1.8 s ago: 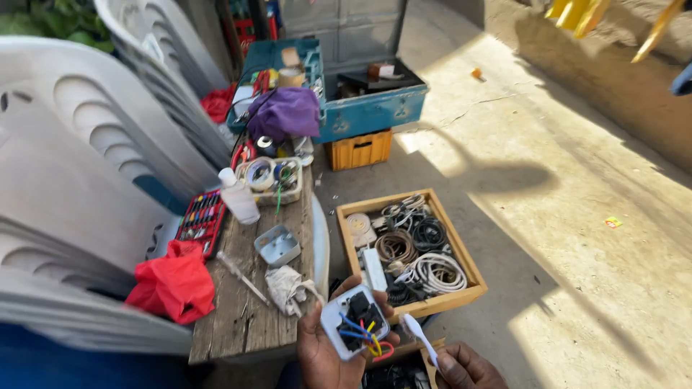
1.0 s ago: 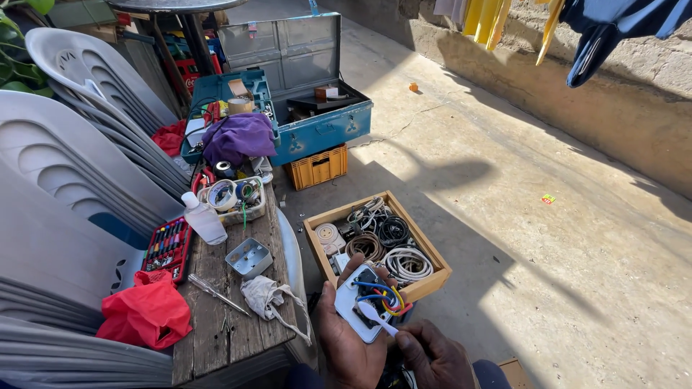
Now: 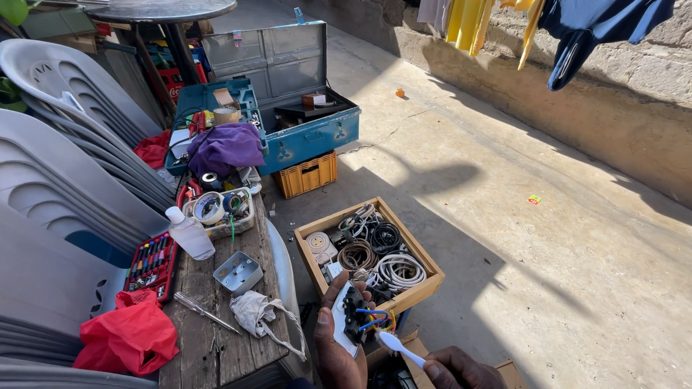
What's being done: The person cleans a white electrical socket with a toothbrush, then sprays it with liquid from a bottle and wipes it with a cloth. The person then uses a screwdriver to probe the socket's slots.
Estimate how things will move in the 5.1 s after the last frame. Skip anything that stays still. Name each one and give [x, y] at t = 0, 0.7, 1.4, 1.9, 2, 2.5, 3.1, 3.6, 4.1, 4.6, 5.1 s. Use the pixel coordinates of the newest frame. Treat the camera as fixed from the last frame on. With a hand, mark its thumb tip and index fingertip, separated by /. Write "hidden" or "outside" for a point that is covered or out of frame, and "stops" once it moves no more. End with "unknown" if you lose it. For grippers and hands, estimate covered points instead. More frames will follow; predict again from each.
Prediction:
white socket faceplate with coloured wires: [349, 318] [345, 315] [350, 320] [360, 321] [363, 328] [366, 331] [370, 335] [377, 341] [370, 324] [359, 327] [349, 329]
white and purple toothbrush: [391, 345] [388, 347] [398, 354] [407, 331] [397, 351] [406, 350] [443, 328] [436, 332] [427, 315] [366, 379] [391, 367]
left hand: [325, 311]/[347, 275] [303, 310]/[342, 272] [296, 302]/[344, 274] [311, 306]/[354, 278] [312, 307]/[354, 280] [312, 312]/[365, 285] [344, 315]/[372, 291] [337, 329]/[392, 293] [331, 311]/[377, 285] [321, 318]/[358, 287] [305, 328]/[350, 286]

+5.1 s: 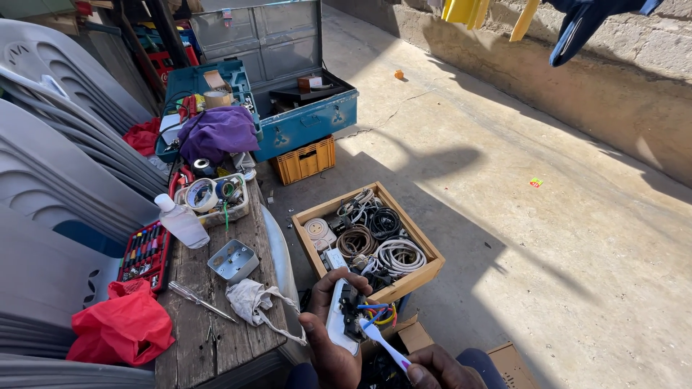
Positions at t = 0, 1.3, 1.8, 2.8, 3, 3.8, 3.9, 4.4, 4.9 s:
white socket faceplate with coloured wires: [346, 316] [345, 310] [346, 313] [345, 329] [348, 326] [359, 325] stops
white and purple toothbrush: [391, 351] [395, 328] [393, 341] [421, 334] [417, 330] [409, 327] [423, 300] [428, 311] [424, 317]
left hand: [299, 316]/[347, 271] [286, 294]/[340, 265] [286, 296]/[341, 265] [286, 301]/[343, 276] [293, 301]/[348, 279] [320, 299]/[374, 283] [319, 300]/[376, 283] [302, 297]/[374, 283] [306, 298]/[359, 277]
right hand: [408, 359]/[402, 361] [418, 340]/[409, 340] [418, 349]/[410, 353] [431, 347]/[420, 361] [428, 348]/[413, 362] [439, 330]/[433, 337] [442, 326]/[437, 334] [448, 331]/[441, 331] [441, 335]/[435, 344]

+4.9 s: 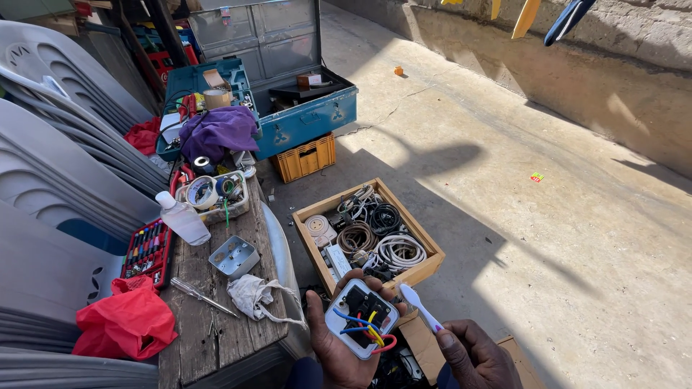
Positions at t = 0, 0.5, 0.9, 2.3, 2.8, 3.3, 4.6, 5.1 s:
white socket faceplate with coloured wires: [361, 318] [358, 318] [361, 322] [401, 321] [396, 318] [403, 331] [396, 329] [375, 309]
white and purple toothbrush: [425, 312] [424, 315] [413, 341] [445, 294] [458, 307] [431, 302] [431, 339] [458, 309]
left hand: [308, 293]/[360, 273] [314, 294]/[357, 274] [325, 303]/[361, 277] [357, 299]/[409, 279] [378, 291]/[414, 289] [394, 299]/[427, 307] [385, 297]/[411, 310] [355, 286]/[388, 282]
right hand: [442, 330]/[436, 339] [449, 334]/[442, 333] [438, 353]/[434, 360] [425, 325]/[415, 293] [431, 330]/[437, 292] [413, 331]/[422, 333] [451, 337]/[452, 349] [480, 322]/[474, 331]

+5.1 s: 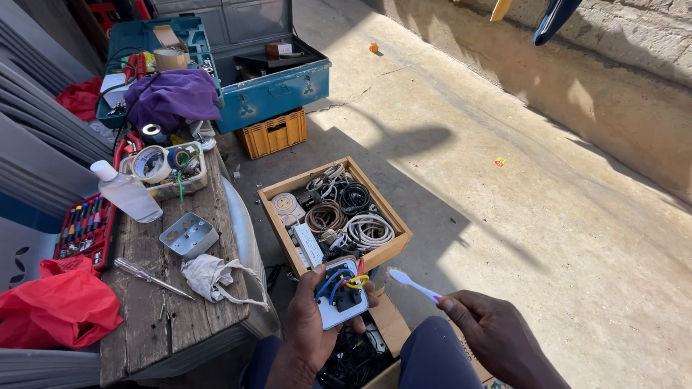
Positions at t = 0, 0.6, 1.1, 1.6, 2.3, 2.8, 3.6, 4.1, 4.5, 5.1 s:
white socket faceplate with coloured wires: [339, 292] [340, 287] [326, 283] [346, 324] [352, 311] [341, 312] [348, 312] [333, 291] [324, 288] [329, 298]
white and purple toothbrush: [423, 290] [371, 312] [369, 311] [373, 336] [364, 318] [392, 306] [382, 317] [386, 304] [386, 299] [385, 296]
left hand: [319, 269]/[353, 263] [318, 272]/[347, 251] [299, 270]/[336, 251] [341, 288]/[368, 301] [340, 279]/[371, 288] [327, 275]/[366, 291] [339, 276]/[371, 291] [306, 272]/[349, 272] [303, 270]/[343, 257] [288, 278]/[348, 266]
right hand: [444, 303]/[437, 311] [386, 329]/[386, 345] [397, 328]/[392, 346] [394, 331]/[394, 341] [393, 319]/[402, 338] [415, 303]/[421, 325] [397, 312]/[407, 334] [414, 309]/[414, 335] [407, 310]/[415, 333] [407, 306]/[402, 334]

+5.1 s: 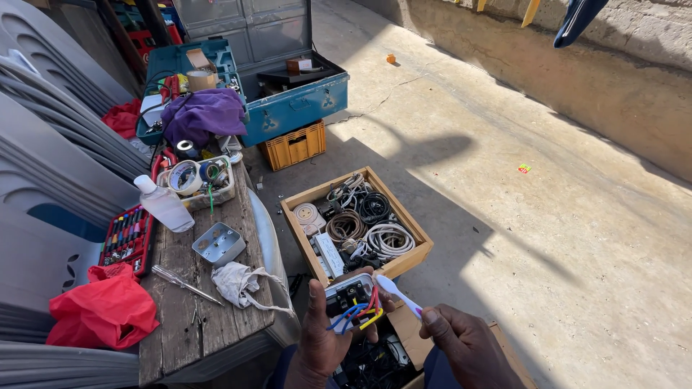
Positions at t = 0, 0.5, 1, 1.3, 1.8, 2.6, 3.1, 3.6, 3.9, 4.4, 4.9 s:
white socket faceplate with coloured wires: [353, 301] [358, 299] [329, 291] [355, 288] [361, 299] [175, 295] [158, 304] [233, 282] [326, 282] [354, 284] [356, 284]
white and purple toothbrush: [408, 301] [412, 279] [395, 262] [398, 256] [396, 264] [270, 233] [214, 243] [367, 219] [427, 278] [437, 282] [431, 317]
grey metal socket back box: [218, 244] [218, 244] [218, 244] [218, 244] [218, 244] [218, 244] [215, 241] [332, 242] [389, 296] [406, 300] [408, 299]
left hand: [313, 281]/[371, 271] [332, 284]/[368, 282] [325, 286]/[348, 258] [372, 307]/[367, 258] [390, 319]/[378, 267] [158, 277]/[176, 261] [86, 321]/[156, 271] [169, 288]/[238, 247] [267, 268]/[332, 239] [342, 264]/[364, 241] [313, 267]/[362, 242]
right hand: [430, 312]/[425, 340] [436, 294]/[433, 316] [387, 288]/[380, 275] [384, 280]/[380, 279] [376, 294]/[388, 298] [258, 258]/[270, 256] [207, 264]/[235, 232] [346, 249]/[345, 209] [412, 317]/[402, 241] [410, 306]/[421, 242] [399, 323]/[427, 244]

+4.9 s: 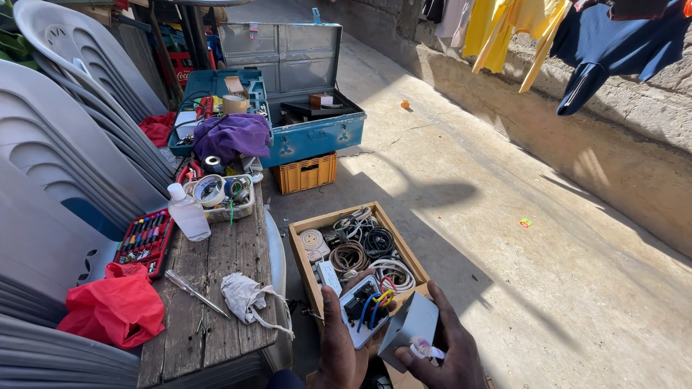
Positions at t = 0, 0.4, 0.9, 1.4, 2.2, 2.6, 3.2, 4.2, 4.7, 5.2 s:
white socket faceplate with coloured wires: [362, 310] [380, 311] [378, 311] hidden hidden hidden [377, 331] [391, 329] [386, 325] [385, 298]
white and purple toothbrush: [430, 351] [428, 335] [411, 332] [427, 326] [438, 359] [424, 374] [453, 366] [445, 320] [433, 315] [435, 301]
grey metal socket back box: [410, 331] [414, 322] [395, 319] [374, 326] [375, 334] [384, 325] hidden hidden hidden [367, 296]
left hand: [324, 288]/[371, 270] [351, 295]/[393, 278] [354, 293]/[391, 275] [321, 286]/[390, 289] [316, 303]/[359, 306] [326, 291]/[371, 287] [362, 311]/[375, 282] [364, 302]/[383, 295] [350, 305]/[369, 296] [375, 307]/[352, 274]
right hand: [400, 353]/[431, 280] [403, 344]/[421, 271] [392, 348]/[406, 282] [387, 348]/[398, 302] [387, 370]/[401, 315] [375, 353]/[403, 320] [404, 358]/[417, 326] [420, 327]/[401, 318] [411, 319]/[391, 306] [412, 296]/[390, 321]

